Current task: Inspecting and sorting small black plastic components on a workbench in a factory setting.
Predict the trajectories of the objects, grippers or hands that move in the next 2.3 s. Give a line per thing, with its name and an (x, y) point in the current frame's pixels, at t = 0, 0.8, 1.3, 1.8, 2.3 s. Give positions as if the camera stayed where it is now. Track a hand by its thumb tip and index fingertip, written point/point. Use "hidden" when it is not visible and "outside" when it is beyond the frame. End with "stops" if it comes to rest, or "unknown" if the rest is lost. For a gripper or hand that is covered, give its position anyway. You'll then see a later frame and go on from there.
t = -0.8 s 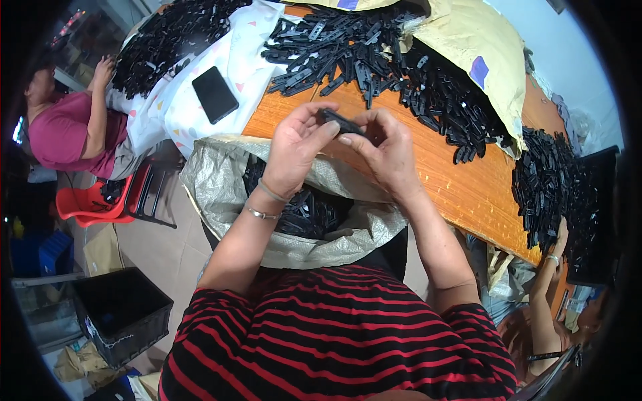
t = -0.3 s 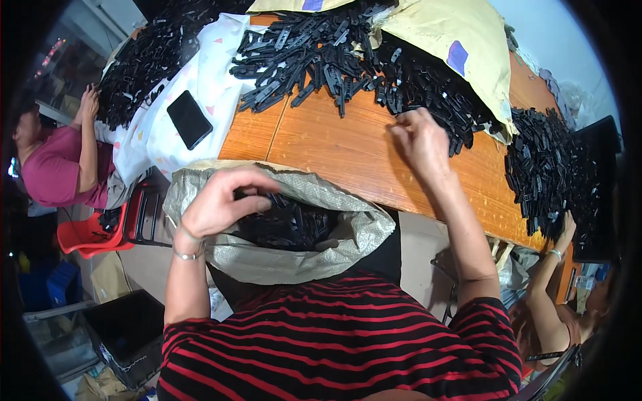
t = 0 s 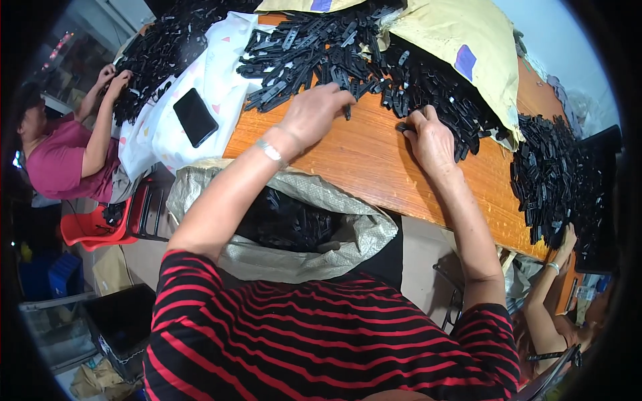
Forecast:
flat black plastic strip: (345, 104) (342, 108) (331, 114) stops
small black plastic piece: (404, 126) (388, 135) (362, 124) (348, 118) (347, 122)
left hand: (336, 108)/(345, 102) (336, 112)/(340, 102) (338, 121)/(341, 107) (340, 125)/(340, 111) (339, 130)/(340, 107)
right hand: (408, 131)/(413, 123) (384, 146)/(386, 130) (361, 130)/(363, 119) (349, 125)/(348, 113) (343, 128)/(349, 116)

